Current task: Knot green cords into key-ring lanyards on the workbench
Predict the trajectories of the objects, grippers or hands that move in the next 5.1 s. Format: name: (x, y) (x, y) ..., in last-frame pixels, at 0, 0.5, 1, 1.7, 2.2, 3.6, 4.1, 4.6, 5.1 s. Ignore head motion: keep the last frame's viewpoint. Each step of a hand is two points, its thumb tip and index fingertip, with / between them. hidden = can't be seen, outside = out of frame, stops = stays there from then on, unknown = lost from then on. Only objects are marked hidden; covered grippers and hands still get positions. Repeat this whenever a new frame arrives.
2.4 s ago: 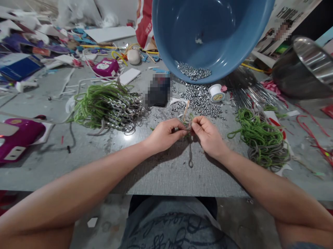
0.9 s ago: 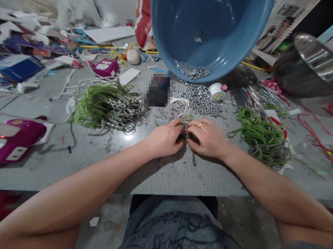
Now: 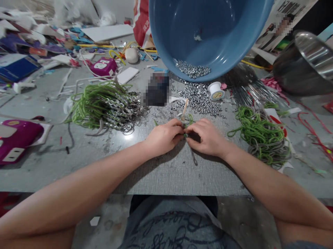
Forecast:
left hand: (181, 135)/(183, 136) (180, 136)/(180, 137) (179, 135)/(180, 129) (178, 132)/(179, 120) (179, 153)/(172, 118) (183, 144)/(170, 115) (179, 138)/(171, 117) (173, 127)/(173, 130) (173, 128)/(173, 129)
right hand: (187, 138)/(186, 135) (186, 136)/(184, 133) (186, 137)/(185, 128) (183, 141)/(185, 122) (188, 146)/(192, 119) (188, 137)/(202, 117) (194, 130)/(203, 118) (192, 126)/(191, 129) (193, 126)/(191, 128)

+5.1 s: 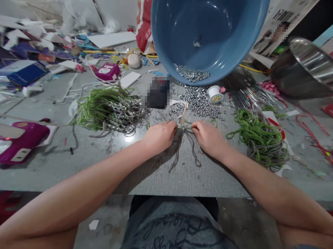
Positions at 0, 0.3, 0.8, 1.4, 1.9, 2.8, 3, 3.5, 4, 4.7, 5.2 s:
small silver metal nut: hidden hidden hidden hidden hidden hidden hidden hidden (195, 118) (183, 132) (183, 132)
left hand: (173, 130)/(173, 131) (180, 136)/(175, 132) (175, 138)/(173, 140) (175, 131)/(171, 131) (180, 136)/(173, 133) (170, 128)/(165, 130) (162, 127)/(160, 128) (172, 132)/(174, 133) (175, 135)/(179, 136) (176, 137)/(179, 137) (174, 134)/(177, 136)
right hand: (193, 128)/(191, 130) (187, 134)/(189, 132) (193, 140)/(196, 145) (192, 130)/(192, 131) (188, 135)/(191, 133) (196, 128)/(202, 134) (203, 125)/(206, 127) (198, 113)/(196, 113) (195, 119)/(191, 114) (184, 136)/(181, 127) (203, 125)/(200, 122)

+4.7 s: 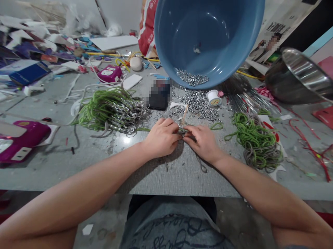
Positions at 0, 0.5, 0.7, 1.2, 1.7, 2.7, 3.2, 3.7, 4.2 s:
left hand: (177, 138)/(179, 139) (174, 135)/(177, 137) (175, 135)/(178, 136) (193, 146)/(187, 133) (187, 137)/(180, 143) (184, 134)/(182, 138) (184, 135)/(181, 137) (179, 136)/(178, 136) (180, 136)/(178, 136)
right hand: (184, 137)/(181, 129) (203, 127)/(199, 124) (211, 129)/(211, 131) (197, 127)/(200, 128) (203, 126)/(201, 115) (188, 137)/(185, 139) stops

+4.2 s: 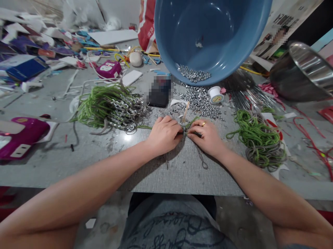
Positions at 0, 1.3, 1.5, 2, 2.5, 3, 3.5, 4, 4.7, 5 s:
green and grey knotted cord lanyard: (186, 129) (182, 130) (181, 130) (179, 132) (179, 131) (179, 128) (182, 129) (186, 132) stops
left hand: (180, 134)/(179, 134) (166, 135)/(164, 137) (160, 135)/(157, 136) (161, 128)/(159, 130) (155, 124)/(156, 127) (174, 121)/(172, 122) (180, 122)/(177, 126) (186, 139)/(193, 128) (182, 133)/(182, 136) (181, 131)/(181, 135)
right hand: (187, 134)/(187, 135) (186, 136)/(187, 134) (187, 136)/(188, 134) (183, 143)/(181, 132) (177, 159)/(171, 141) (181, 144)/(178, 141) (183, 139)/(182, 140) (189, 136)/(187, 138) (189, 135)/(190, 138) (192, 132)/(192, 124)

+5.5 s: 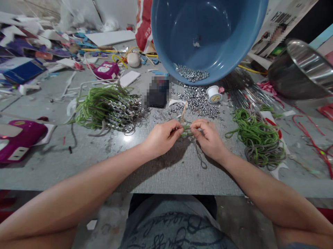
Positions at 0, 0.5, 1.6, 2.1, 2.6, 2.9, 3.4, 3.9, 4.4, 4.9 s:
left hand: (181, 130)/(180, 134) (182, 132)/(180, 136) (184, 136)/(183, 138) (183, 133)/(184, 136) (177, 134)/(178, 137) (176, 134)/(177, 138) (177, 134)/(177, 137) (179, 135)/(179, 137) (182, 137)/(180, 135) (181, 137)/(180, 135)
right hand: (192, 129)/(191, 133) (188, 132)/(188, 136) (188, 132)/(189, 140) (186, 133)/(188, 138) (189, 135)/(189, 136) (188, 135)/(187, 135) (188, 135)/(187, 136) (186, 135)/(186, 136) (188, 135)/(188, 137) (199, 129)/(198, 131)

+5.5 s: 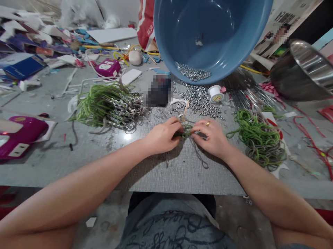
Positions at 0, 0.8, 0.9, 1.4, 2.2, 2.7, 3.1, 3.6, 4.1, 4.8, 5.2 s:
left hand: (177, 137)/(182, 133) (178, 132)/(179, 136) (177, 131)/(179, 135) (179, 130)/(179, 133) (182, 133)/(184, 133) (177, 132)/(179, 135) (178, 134)/(180, 137) stops
right hand: (193, 133)/(191, 134) (186, 134)/(187, 137) (188, 133)/(188, 137) (183, 136)/(183, 131) (186, 132)/(185, 137) (184, 136)/(184, 133) (184, 136)/(185, 135) (186, 136)/(185, 134) (185, 136)/(186, 136) (185, 137)/(185, 136) (188, 134)/(188, 137)

